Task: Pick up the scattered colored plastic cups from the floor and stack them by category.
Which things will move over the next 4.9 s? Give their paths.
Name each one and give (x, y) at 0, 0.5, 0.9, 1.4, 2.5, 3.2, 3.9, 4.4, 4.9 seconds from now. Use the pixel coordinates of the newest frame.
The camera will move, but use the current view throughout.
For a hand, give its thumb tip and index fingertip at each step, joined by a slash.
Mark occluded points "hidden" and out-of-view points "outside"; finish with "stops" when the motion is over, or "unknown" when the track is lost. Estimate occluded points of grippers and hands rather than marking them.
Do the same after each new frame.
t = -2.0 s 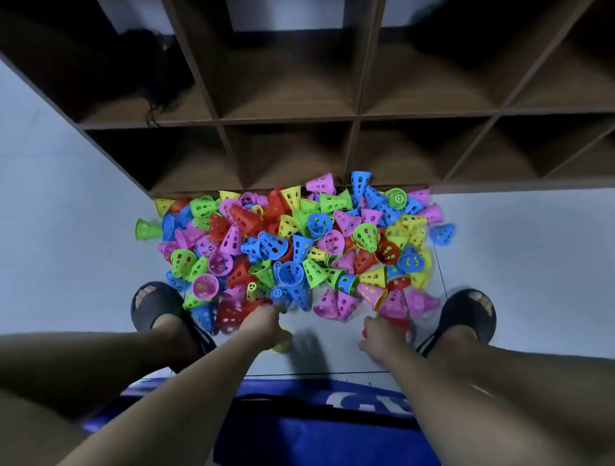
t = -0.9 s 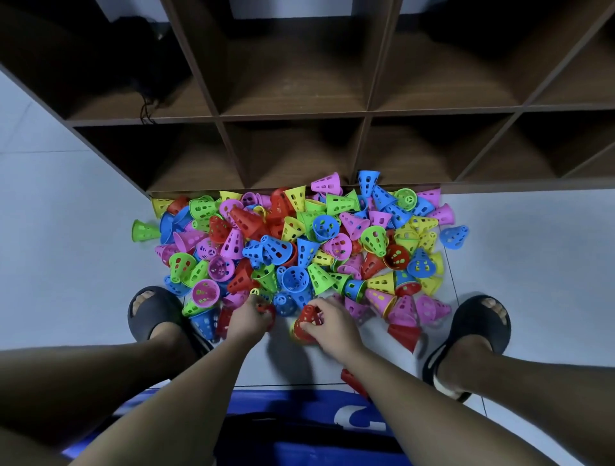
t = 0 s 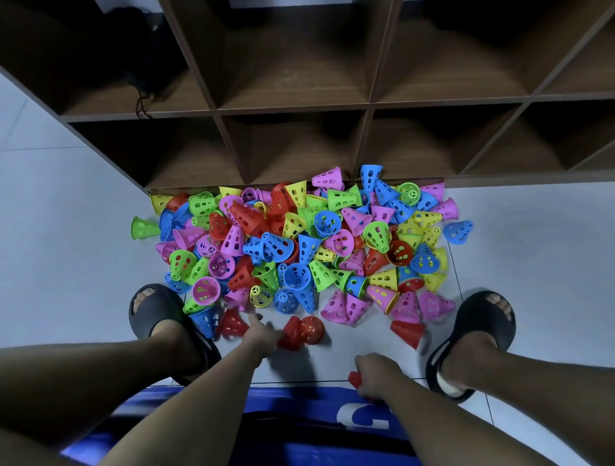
red perforated cup: (356, 380) (341, 338) (349, 318) (340, 314) (322, 339) (322, 339) hidden hidden hidden
red perforated cup: (291, 333) (303, 327) (305, 306) (326, 328) hidden hidden hidden hidden hidden
red perforated cup: (232, 324) (232, 324) (232, 324) (232, 324) (255, 323) (325, 326) (321, 342) hidden hidden
red perforated cup: (407, 332) (407, 332) (407, 332) (407, 332) (390, 329) (366, 318) (327, 325) (322, 335) (322, 335)
left hand: (282, 333)/(263, 320) (311, 334)/(292, 329) (319, 320)/(306, 308) (329, 340)/(321, 319) (264, 331)/(253, 329) (304, 325)/(308, 315) (303, 331)/(306, 325) (286, 306)/(283, 298) (283, 314)/(280, 300)
right hand: (362, 390)/(362, 373) (333, 345)/(333, 332) (342, 320)/(350, 317) (332, 318)/(342, 307) (396, 330)/(402, 339) (381, 328)/(379, 327) (347, 336)/(348, 331) (359, 341)/(357, 335) (395, 315)/(400, 306)

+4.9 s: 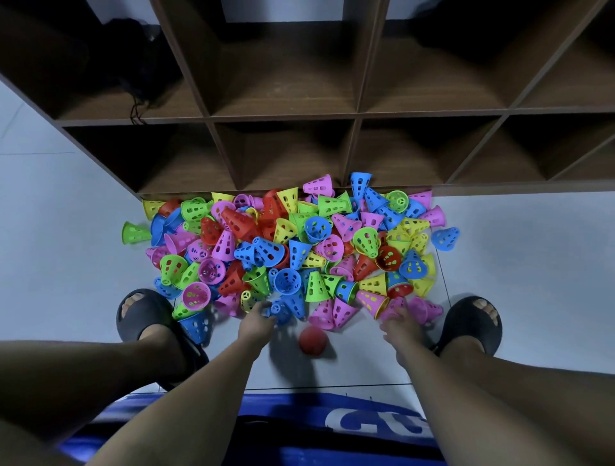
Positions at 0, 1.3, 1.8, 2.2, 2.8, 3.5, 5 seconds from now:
blue perforated cup: (279, 311) (315, 345) (307, 349) hidden hidden hidden hidden
pink perforated cup: (394, 309) (347, 319) (317, 337) (312, 342) (312, 342) (312, 342) hidden
pink cup with yellow lining: (372, 303) (372, 303) (372, 303) (381, 311) (376, 317) (327, 325) hidden
blue perforated cup: (287, 282) (287, 282) (287, 282) (288, 282) (281, 290) (284, 306) (316, 342)
blue perforated cup: (296, 305) (296, 305) (296, 305) (296, 305) (296, 305) (296, 305) (295, 317)
left hand: (273, 319)/(270, 305) (315, 341)/(317, 332) (286, 321)/(291, 313) (287, 300)/(289, 284) (283, 308)/(278, 301) (272, 293)/(271, 299) (290, 319)/(289, 310)
right hand: (384, 319)/(389, 311) (364, 332)/(364, 326) (338, 344)/(334, 342) (380, 322)/(379, 312) (382, 327)/(375, 321) (345, 330)/(344, 326) (418, 326)/(416, 316)

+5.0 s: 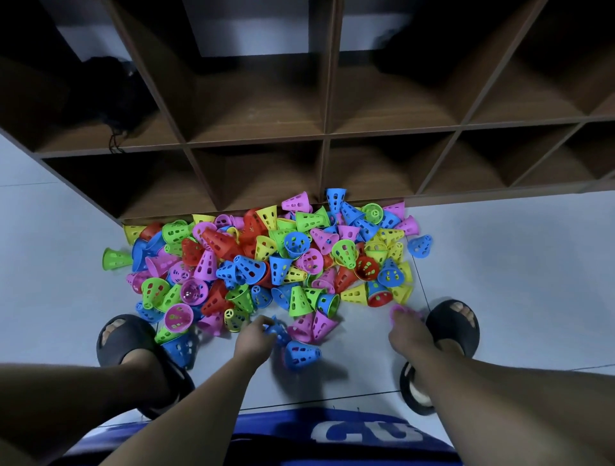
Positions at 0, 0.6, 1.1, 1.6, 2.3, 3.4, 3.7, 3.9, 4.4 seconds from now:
blue perforated cup: (278, 331) (280, 329) (293, 316) (304, 350) (292, 352) hidden hidden hidden hidden
pink perforated cup: (402, 314) (408, 307) (360, 306) (324, 311) (312, 350) (293, 357) (293, 357) (293, 357) hidden
pink perforated cup: (323, 326) (323, 326) (323, 326) (323, 326) (323, 326) (319, 326) (316, 334) (313, 330) (293, 350)
yellow perforated cup: (235, 319) (235, 319) (235, 319) (235, 319) (235, 319) (240, 321) (248, 334) (251, 333) (269, 318)
left hand: (273, 334)/(272, 325) (271, 330)/(277, 329) (274, 313)/(274, 311) (286, 340)/(290, 349) (276, 343)/(282, 346) (231, 327)/(237, 312) (231, 340)/(245, 321) (235, 335)/(244, 319) (252, 316)/(257, 307)
right hand: (398, 331)/(396, 322) (404, 330)/(409, 318) (367, 312)/(367, 311) (340, 312)/(339, 315) (330, 346)/(322, 348) (330, 332)/(325, 330) (332, 333)/(326, 331) (330, 327)/(327, 320) (314, 345)/(309, 345)

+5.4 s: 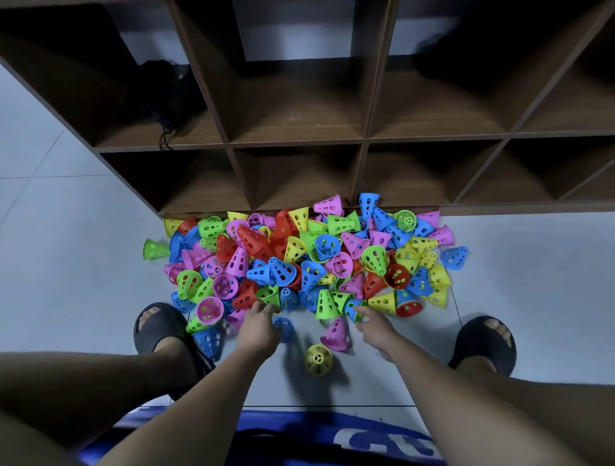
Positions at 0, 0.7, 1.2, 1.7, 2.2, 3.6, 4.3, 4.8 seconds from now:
pink perforated cup: (335, 335) (335, 335) (335, 335) (335, 335) (335, 335) (323, 319) (300, 363) (294, 340)
blue cup with green lining: (355, 309) (349, 323) (324, 327) (322, 353) hidden hidden hidden hidden
blue perforated cup: (283, 330) (284, 336) (298, 319) (297, 323) (314, 357) stops
yellow cup with pink lining: (209, 310) (209, 310) (209, 310) (209, 310) (209, 310) (209, 306) (263, 306) (307, 339)
left hand: (278, 328)/(277, 310) (268, 337)/(277, 324) (289, 312)/(286, 304) (283, 316)/(282, 308) (300, 343)/(299, 331) (225, 318)/(231, 321) (242, 309)/(243, 296) (283, 340)/(286, 344)
right hand: (360, 323)/(354, 307) (362, 325)/(361, 320) (343, 335)/(345, 329) (343, 357)/(341, 352) (345, 356)/(341, 351) (341, 327)/(338, 319) (326, 347)/(325, 343) (341, 357)/(338, 357)

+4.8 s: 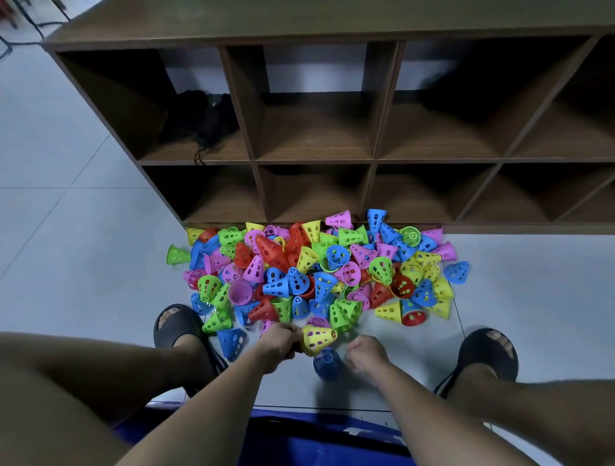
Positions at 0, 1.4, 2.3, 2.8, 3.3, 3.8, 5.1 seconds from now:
pink perforated cup: (318, 323) (318, 323) (318, 323) (318, 323) (314, 313) (312, 308) hidden
yellow cup with pink lining: (318, 338) (318, 329) (326, 370) hidden hidden hidden hidden
green perforated cup: (339, 317) (337, 310) (331, 350) (329, 360) (327, 360) (327, 360) hidden
green perforated cup: (351, 310) (351, 310) (351, 310) (351, 310) (334, 315) (336, 322) (327, 359)
left hand: (296, 338)/(299, 341) (301, 324)/(304, 329) (311, 356)/(313, 366) (309, 361)/(313, 365) (306, 339)/(306, 325) (300, 332)/(302, 329) (305, 354)/(304, 351)
right hand: (349, 357)/(346, 357) (348, 321)/(350, 316) (350, 349)/(346, 347) (350, 353)/(346, 354) (346, 341)/(340, 325) (348, 330)/(345, 329) (351, 354)/(345, 349)

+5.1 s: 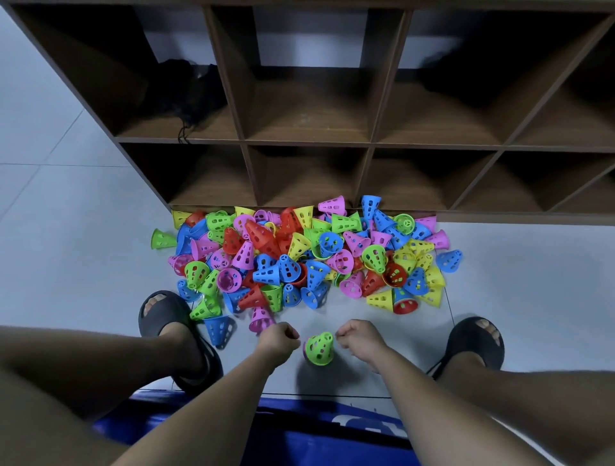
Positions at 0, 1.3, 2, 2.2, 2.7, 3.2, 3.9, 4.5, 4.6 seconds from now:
blue perforated cup: (219, 331) (240, 327) (312, 327) (317, 342) (315, 335) (314, 346) (320, 321) (316, 308) (316, 308)
blue perforated cup: (316, 274) (316, 291) (320, 352) (318, 360) (316, 357) hidden hidden hidden hidden
left hand: (296, 342)/(295, 340) (230, 320)/(236, 319) (295, 324)/(292, 317) (299, 338)/(298, 333) (299, 332)/(299, 327) (295, 344)/(297, 340) (305, 318)/(311, 312) (273, 321)/(274, 314) (271, 318)/(270, 311)
right hand: (342, 343)/(336, 338) (335, 283)/(332, 280) (344, 343)/(335, 343) (345, 354)/(339, 349) (339, 341)/(335, 344) (333, 375)/(323, 375) (325, 339)/(319, 337) (339, 287)/(333, 277) (339, 276)/(335, 266)

